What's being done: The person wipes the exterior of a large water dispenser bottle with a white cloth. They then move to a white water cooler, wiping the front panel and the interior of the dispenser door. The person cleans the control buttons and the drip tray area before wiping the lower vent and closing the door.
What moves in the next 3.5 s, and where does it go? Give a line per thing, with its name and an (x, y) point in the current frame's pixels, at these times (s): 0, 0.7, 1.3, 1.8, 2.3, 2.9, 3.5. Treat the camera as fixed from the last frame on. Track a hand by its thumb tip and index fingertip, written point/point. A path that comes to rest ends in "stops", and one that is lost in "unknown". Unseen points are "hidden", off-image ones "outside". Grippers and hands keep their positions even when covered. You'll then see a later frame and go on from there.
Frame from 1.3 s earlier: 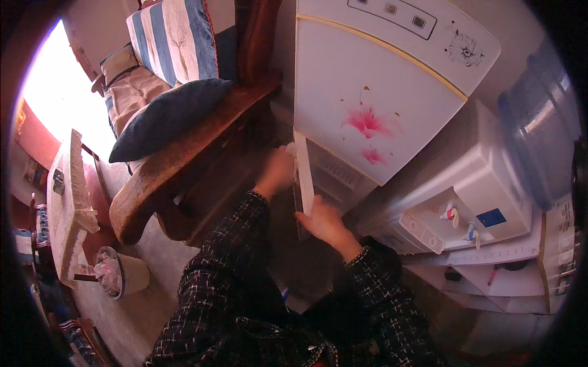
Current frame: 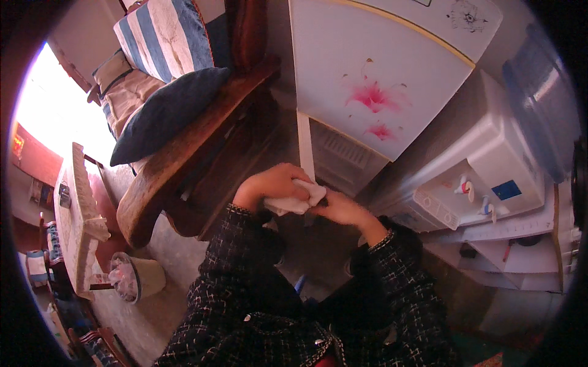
white cloth: (296, 198) (338, 165) (303, 206) (338, 183) (309, 204) (316, 225) hidden
left hand: (304, 195)/(309, 187) (305, 159)/(297, 141) (309, 165)/(297, 148) (310, 170)/(300, 158) (318, 170)/(309, 172) (324, 180)/(301, 194) (323, 184)/(304, 197)
right hand: (307, 211)/(308, 186) (332, 167)/(348, 144) (318, 216)/(302, 208) (338, 188)/(338, 170) (318, 221)/(313, 206) (311, 232)/(318, 218) (307, 222)/(311, 219)

